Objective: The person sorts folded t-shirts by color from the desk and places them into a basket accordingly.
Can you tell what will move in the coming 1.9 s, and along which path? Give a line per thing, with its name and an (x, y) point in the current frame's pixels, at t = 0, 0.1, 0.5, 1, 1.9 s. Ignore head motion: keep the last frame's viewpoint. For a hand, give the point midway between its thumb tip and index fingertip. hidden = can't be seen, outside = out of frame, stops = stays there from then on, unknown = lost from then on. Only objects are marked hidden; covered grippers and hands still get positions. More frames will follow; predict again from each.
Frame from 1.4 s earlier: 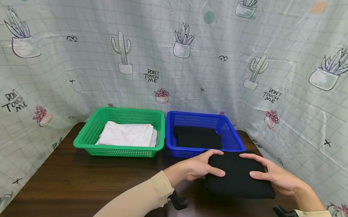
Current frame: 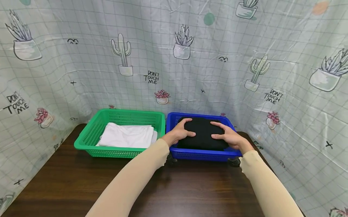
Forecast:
left hand: (195, 126) (194, 126) (193, 128) (192, 131) (192, 132)

